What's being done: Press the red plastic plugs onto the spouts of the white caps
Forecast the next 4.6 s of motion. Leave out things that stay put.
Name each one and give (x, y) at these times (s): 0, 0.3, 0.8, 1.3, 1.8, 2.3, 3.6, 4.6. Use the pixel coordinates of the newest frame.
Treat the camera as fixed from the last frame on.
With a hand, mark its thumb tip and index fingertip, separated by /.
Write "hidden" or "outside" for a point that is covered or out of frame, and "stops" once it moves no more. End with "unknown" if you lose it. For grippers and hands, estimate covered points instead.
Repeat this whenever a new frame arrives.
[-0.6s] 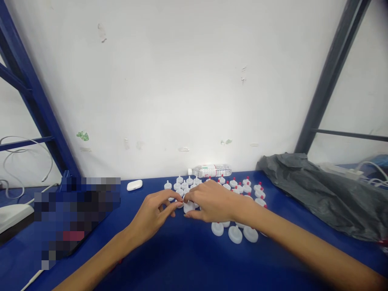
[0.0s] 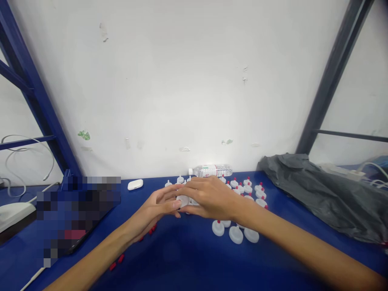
white spouted cap: (185, 201) (180, 206) (192, 215) (197, 228) stops
white spouted cap: hidden hidden hidden (204, 207) (203, 205) (191, 199) (183, 203) (201, 204)
small red plug: (184, 206) (185, 208) (186, 211) (197, 220) stops
left hand: (183, 202)/(187, 186) (186, 213)/(192, 197) (173, 200)/(173, 199) (162, 218)/(160, 221) (175, 201)/(175, 202) (181, 203)/(181, 202) (183, 211)/(186, 201) (163, 215)/(160, 218)
right hand: (182, 209)/(177, 195) (181, 210)/(177, 201) (188, 228)/(187, 212) (207, 205)/(202, 203) (208, 201)/(207, 202) (187, 207)/(187, 197) (179, 208)/(175, 205) (195, 207)/(201, 200)

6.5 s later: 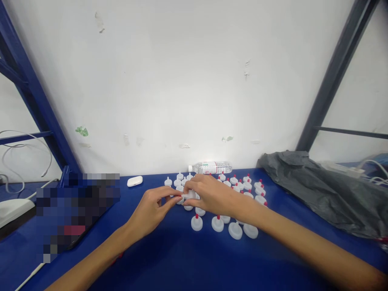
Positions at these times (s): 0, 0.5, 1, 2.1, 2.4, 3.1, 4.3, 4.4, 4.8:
white spouted cap: (190, 196) (191, 196) (182, 197) (205, 195) stops
white spouted cap: hidden hidden hidden hidden hidden (206, 182) (190, 192) (189, 193) (185, 194)
small red plug: (180, 196) (181, 198) hidden hidden (204, 188) (204, 192) stops
small red plug: hidden hidden hidden hidden hidden (158, 196) (180, 196) (180, 197) (178, 206)
left hand: (181, 197)/(185, 197) (186, 200)/(182, 196) (186, 210)/(190, 204) (166, 183)/(161, 168) (159, 204)/(158, 206) (160, 196)/(160, 198) (184, 197)/(180, 187) (184, 200)/(183, 183) (185, 212)/(188, 203)
right hand: (185, 206)/(186, 196) (185, 201)/(184, 197) (183, 200)/(175, 203) (201, 192)/(207, 192) (201, 194)/(206, 194) (206, 184)/(207, 185) (183, 198)/(180, 194) (183, 200)/(179, 196) (180, 204)/(176, 207)

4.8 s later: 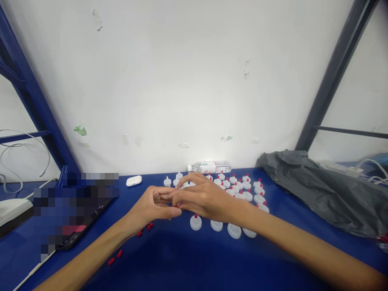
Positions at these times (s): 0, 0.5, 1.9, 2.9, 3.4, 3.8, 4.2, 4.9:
white spouted cap: (184, 194) (194, 183) (189, 186) (179, 197) (179, 197) (200, 174) (207, 180) hidden
small red plug: (176, 205) (185, 182) (181, 181) hidden hidden (193, 173) (203, 179) hidden
small red plug: hidden hidden hidden hidden hidden hidden (142, 214) (155, 200)
left hand: (184, 212)/(187, 202) (177, 195)/(179, 191) (173, 192)/(177, 190) (176, 199)/(185, 190) (182, 202)/(188, 198) (160, 193)/(157, 197) (144, 213)/(139, 214) (144, 202)/(149, 203)
right hand: (179, 204)/(175, 206) (186, 186)/(185, 183) (188, 191)/(181, 183) (179, 203)/(170, 200) (177, 203)/(168, 199) (194, 176)/(193, 174) (202, 179)/(202, 180) (196, 179)/(191, 177)

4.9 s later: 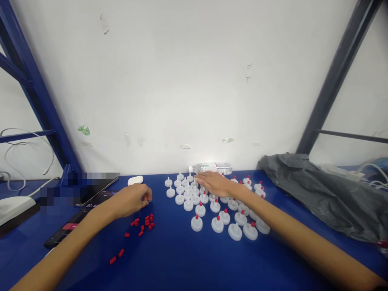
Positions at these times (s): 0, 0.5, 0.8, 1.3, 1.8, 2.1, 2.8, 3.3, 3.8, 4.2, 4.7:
white spouted cap: (198, 181) (196, 177) (194, 184) (189, 192) (185, 193) (183, 187) (173, 184) (201, 177) hidden hidden hidden
small red plug: (157, 200) (166, 190) (171, 184) (181, 194) hidden hidden hidden hidden hidden hidden hidden
small red plug: hidden hidden hidden hidden hidden hidden hidden hidden hidden (149, 216) (158, 203)
left hand: (146, 202)/(150, 203) (165, 187)/(169, 186) (171, 186)/(173, 184) (180, 195)/(180, 191) (182, 197)/(181, 194) (184, 197)/(184, 181) (172, 182)/(178, 181) (156, 204)/(154, 207) (154, 214)/(152, 215) (153, 216)/(152, 217) (158, 209)/(156, 211)
right hand: (198, 181)/(193, 178) (193, 182)/(192, 174) (189, 186)/(186, 187) (183, 196)/(179, 189) (183, 195)/(178, 194) (184, 197)/(176, 198) (176, 183)/(176, 181) (198, 176)/(200, 174) (197, 185)/(196, 183) (196, 179)/(195, 179) (188, 176)/(187, 174)

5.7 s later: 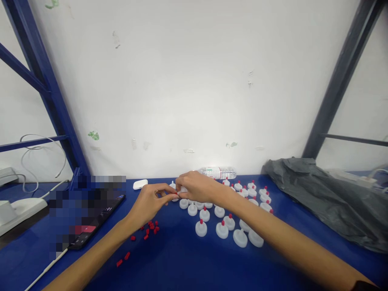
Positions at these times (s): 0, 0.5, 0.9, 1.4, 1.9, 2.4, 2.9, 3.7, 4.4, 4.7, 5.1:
white spouted cap: (183, 191) (181, 185) (181, 189) (199, 183) hidden hidden hidden hidden hidden hidden hidden
white spouted cap: hidden hidden hidden hidden (200, 195) (194, 183) (181, 189) (179, 186) (189, 183) (200, 185) (202, 195)
small red plug: hidden hidden hidden (155, 225) (162, 213) (168, 201) (174, 190) (172, 189) (181, 186) (190, 187) (200, 188)
left hand: (179, 193)/(177, 197) (174, 186)/(179, 180) (176, 189)/(181, 192) (159, 226)/(161, 221) (169, 204)/(167, 208) (174, 188)/(173, 192) (176, 188)/(175, 190) (173, 186)/(172, 198) (170, 199)/(166, 204) (162, 228)/(160, 229) (166, 222)/(162, 225)
right hand: (178, 197)/(179, 193) (172, 190)/(173, 187) (172, 191)/(171, 190) (195, 183)/(198, 181) (200, 191)/(200, 189) (191, 186)/(190, 185) (176, 201)/(180, 187) (171, 196)/(176, 184) (183, 189)/(184, 185) (199, 189)/(198, 187) (204, 192)/(201, 191)

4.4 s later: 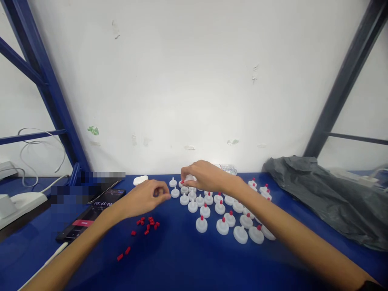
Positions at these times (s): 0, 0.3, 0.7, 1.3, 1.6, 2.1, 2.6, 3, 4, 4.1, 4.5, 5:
white spouted cap: (190, 179) (201, 182) (203, 191) (202, 192) (202, 192) hidden hidden hidden hidden hidden hidden hidden
white spouted cap: hidden hidden hidden hidden hidden hidden (196, 181) (184, 188) (180, 185) (180, 183) (200, 184) (201, 190)
small red plug: (182, 182) (191, 183) (201, 185) (201, 186) (201, 186) hidden hidden hidden hidden hidden hidden hidden
small red plug: hidden hidden (163, 217) hidden hidden hidden (175, 190) (178, 189) (172, 188) hidden hidden hidden
left hand: (171, 195)/(167, 200) (163, 223)/(160, 225) (167, 218)/(163, 220) (174, 204)/(171, 207) (175, 199)/(172, 206) (175, 198)/(174, 201) (176, 193)/(177, 194) (179, 190)/(179, 193) (175, 185)/(172, 198) (175, 187)/(172, 197) (157, 233)/(159, 225) (170, 214)/(166, 217)
right hand: (185, 185)/(185, 182) (200, 185)/(199, 184) (205, 188)/(202, 188) (206, 188)/(198, 184) (204, 191)/(200, 186) (203, 194)/(199, 190) (198, 188)/(197, 187) (177, 197)/(181, 187) (173, 191)/(172, 184) (175, 189)/(171, 179) (199, 191)/(199, 191) (204, 197)/(202, 196)

